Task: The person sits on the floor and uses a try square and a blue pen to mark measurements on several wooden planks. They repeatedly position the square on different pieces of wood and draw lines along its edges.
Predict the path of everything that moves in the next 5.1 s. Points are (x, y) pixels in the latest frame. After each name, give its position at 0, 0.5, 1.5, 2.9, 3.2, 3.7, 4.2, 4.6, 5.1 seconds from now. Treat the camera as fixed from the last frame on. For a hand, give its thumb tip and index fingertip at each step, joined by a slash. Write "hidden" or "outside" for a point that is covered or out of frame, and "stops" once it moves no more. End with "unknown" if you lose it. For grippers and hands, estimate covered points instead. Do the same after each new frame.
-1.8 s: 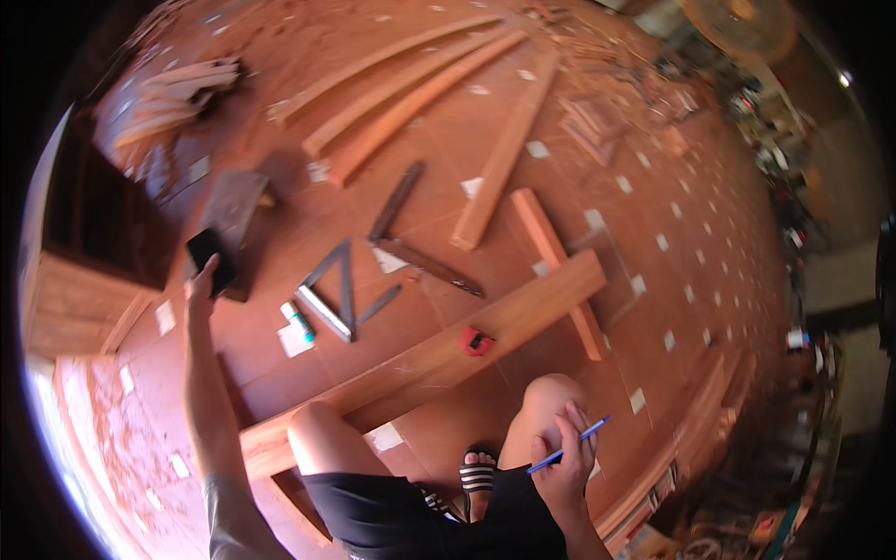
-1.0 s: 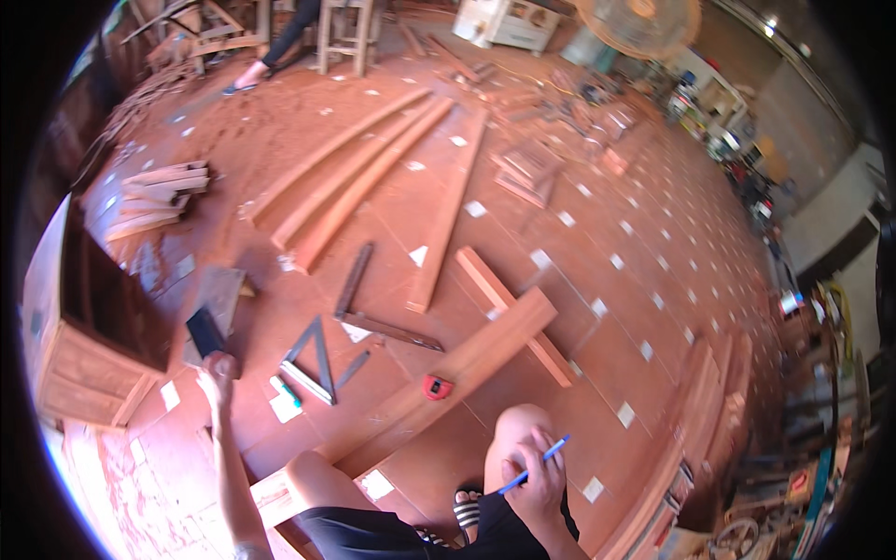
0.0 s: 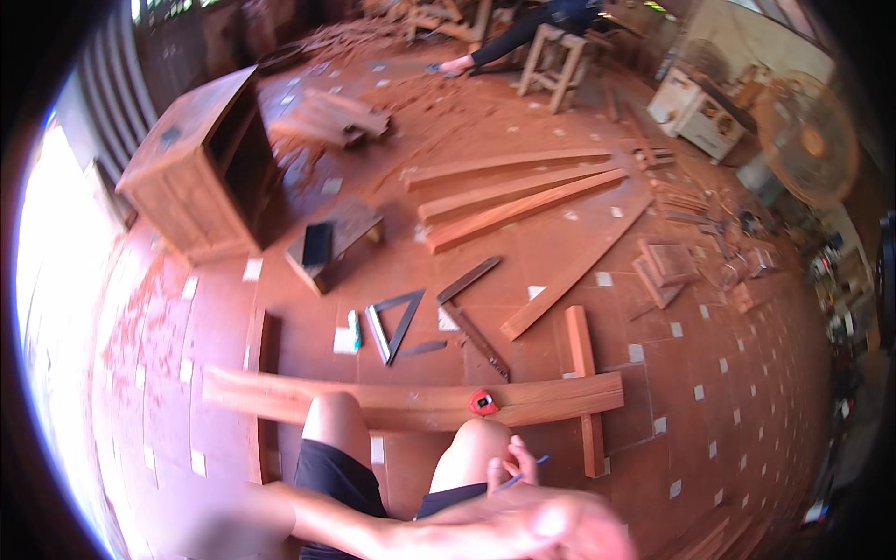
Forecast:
blue pen: (522, 473) (535, 426) (485, 406) (517, 438) (426, 328) (392, 304) (389, 322) (365, 329) (326, 408)
red tape measure: (484, 403) (484, 403) (477, 401) (499, 460) stops
triangular metal try square: (393, 322) (393, 322) (393, 322) (393, 322) (393, 322) (402, 316) (392, 312) (351, 299) (309, 399)
left hand: (523, 558)/outside (517, 507)/(527, 518) outside (347, 483)/(349, 478) (339, 498)/(340, 493) (317, 535)/(319, 533) (295, 509)/(295, 505) (302, 434)/(302, 427) (336, 441)/(346, 417)
right hand: (493, 460)/(509, 447) (515, 414)/(526, 405) (464, 406)/(485, 385) (498, 428)/(513, 419) (411, 338)/(416, 322) (382, 317)/(384, 299) (379, 327)/(383, 317) (351, 343)/(355, 328) (304, 416)/(308, 404)

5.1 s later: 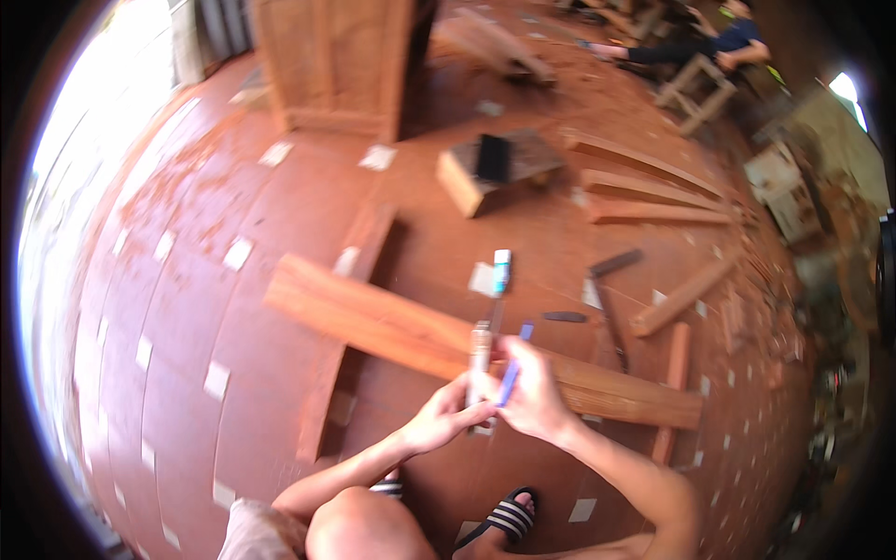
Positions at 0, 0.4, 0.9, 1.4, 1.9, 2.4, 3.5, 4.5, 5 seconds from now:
blue pen: (514, 365) (574, 378) (538, 427) (635, 388) (687, 382) (444, 379) (365, 388) (363, 386) (303, 343)
triangular metal try square: (484, 347) (512, 378) (525, 385) (628, 335) (637, 316) (371, 405) (321, 410) (317, 410) (327, 407)
curved wooden plank marked HG1: (455, 364) (455, 364) (455, 364) (455, 364) (456, 406) (403, 419) (379, 417) stops
left hand: (493, 409)/(495, 377) (495, 431)/(514, 411) (530, 435)/(535, 404) (274, 284)/(257, 277) (261, 328)/(263, 338) (263, 357)/(273, 391) (307, 421)/(318, 440) stops
right hand: (474, 372)/(479, 355) (523, 391)/(550, 359) (488, 428)/(525, 397) (608, 366)/(621, 351) (677, 356)/(673, 341) (411, 390)/(418, 373) (344, 405)/(342, 380) (342, 405)/(340, 376) (277, 357)/(290, 360)

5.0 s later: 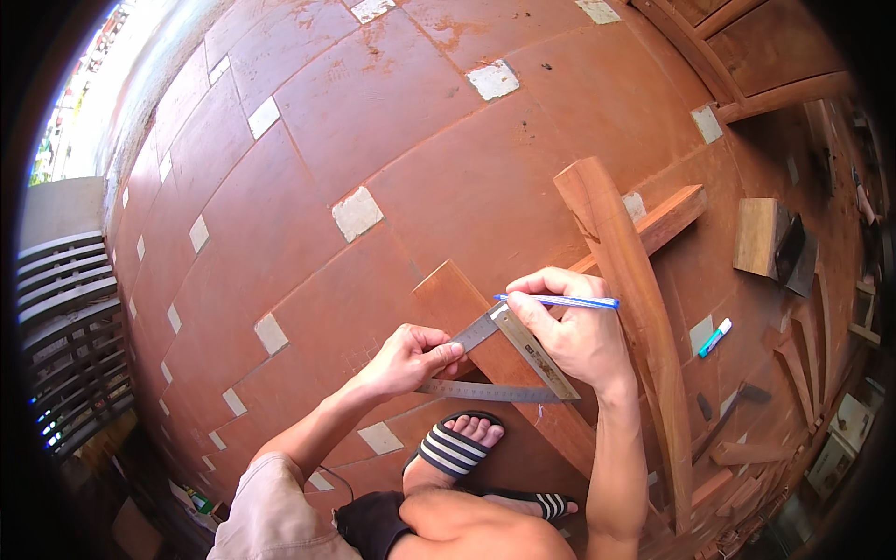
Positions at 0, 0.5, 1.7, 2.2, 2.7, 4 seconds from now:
blue pen: (557, 300) (479, 306) (555, 289) (478, 312) (516, 289) (563, 390)
triangular metal try square: (501, 361) (485, 373) (506, 365) (485, 382) (500, 364) (498, 382)
left hand: (461, 347)/(453, 371) (468, 342)/(461, 367) (462, 354)/(460, 372) (468, 348)/(468, 367) (472, 344)/(466, 366) (439, 302)/(416, 333)
right hand: (509, 291)/(512, 295) (452, 324)/(464, 315) (511, 293)/(526, 294) (448, 330)/(467, 320) (490, 294)/(502, 295) (539, 380)/(553, 354)

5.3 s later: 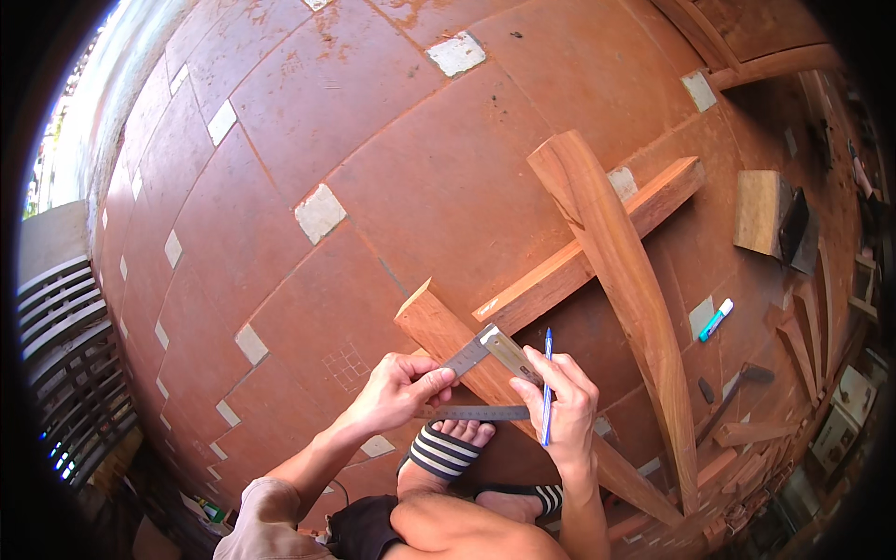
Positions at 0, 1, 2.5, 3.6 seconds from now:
blue pen: (547, 388) (491, 324) (627, 461) (581, 526)
triangular metal try square: (484, 378) (487, 380) (572, 435) (569, 495)
curved wooden plank marked HG1: (539, 413) (539, 413) (539, 413) (595, 417)
left hand: (452, 370)/(452, 388) (462, 361)/(464, 376) (541, 422)/(523, 417) (555, 401)/(564, 347)
right hand: (519, 381)/(528, 346) (461, 336)/(477, 328) (596, 445)/(642, 430) (583, 508)/(593, 502)

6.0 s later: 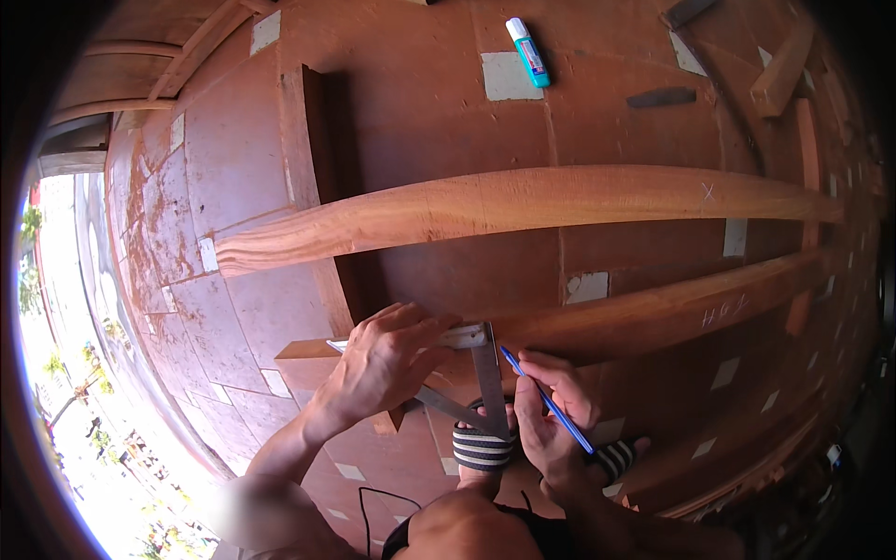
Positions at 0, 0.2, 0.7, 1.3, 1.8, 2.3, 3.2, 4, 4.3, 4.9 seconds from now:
blue pen: (546, 399) (543, 393) (540, 390) (546, 391) (544, 418) (589, 398) (579, 388) (578, 366) (578, 417) (757, 409)
triangular metal try square: (455, 372) (456, 368) (456, 368) (460, 368) (460, 367) (496, 360) (498, 361) (495, 357) (495, 354) (568, 323)
left hand: (442, 356)/(453, 317) (441, 351)/(451, 310) (441, 351)/(453, 312) (445, 351)/(456, 311) (443, 346)/(457, 307) (475, 342)/(490, 304) (477, 345)/(496, 303) (478, 332)/(498, 294) (482, 327)/(497, 290) (563, 281)/(575, 241)
right hand: (517, 381)/(523, 363) (515, 375)/(520, 359) (514, 374)/(519, 355) (519, 374)/(524, 356) (513, 406)/(517, 393) (561, 378)/(566, 365) (550, 367)/(558, 351) (554, 346)/(558, 330) (556, 401)/(558, 391) (744, 393)/(745, 388)

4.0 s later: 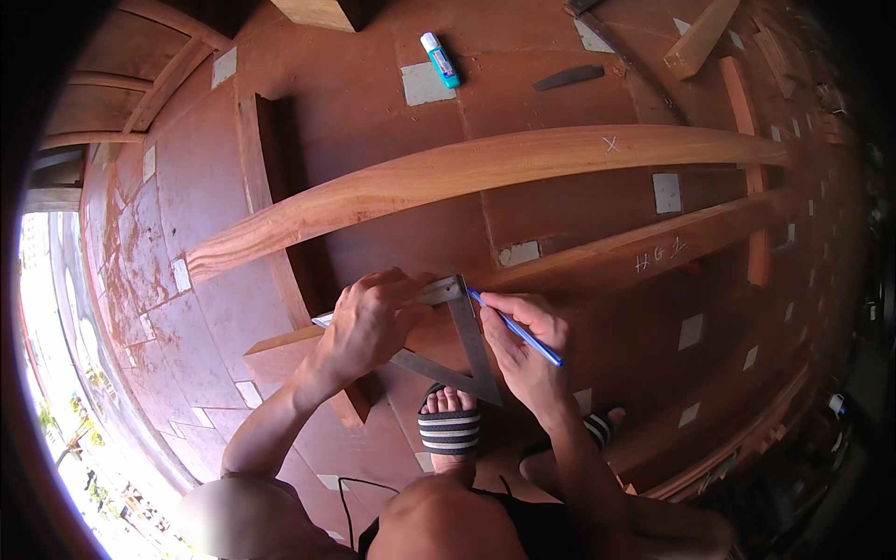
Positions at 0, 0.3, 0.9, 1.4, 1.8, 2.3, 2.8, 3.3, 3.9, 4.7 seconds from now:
blue pen: (515, 328) (528, 380) (721, 346) (686, 308) (678, 292) (674, 290) (675, 288) (680, 313) (673, 321) (696, 280)
triangular metal try square: (438, 332) (439, 330) (497, 286) (565, 291) (597, 281) (600, 280) (602, 281) (603, 279) (598, 281) (631, 271)
left hand: (420, 311)/(432, 273) (423, 307)/(432, 270) (482, 246)/(490, 211) (554, 272)/(555, 241) (585, 269)/(590, 234) (586, 275)/(592, 235) (587, 277)/(593, 235) (586, 270)/(594, 231) (582, 271)/(588, 233) (615, 265)/(620, 228)
right hand: (489, 311)/(490, 297) (502, 367)/(503, 356) (700, 332)/(700, 326) (667, 295)/(665, 285) (656, 280)/(654, 265) (653, 279)/(650, 265) (652, 277)/(650, 264) (657, 301)/(656, 291) (650, 312)/(648, 304) (677, 267)/(675, 258)

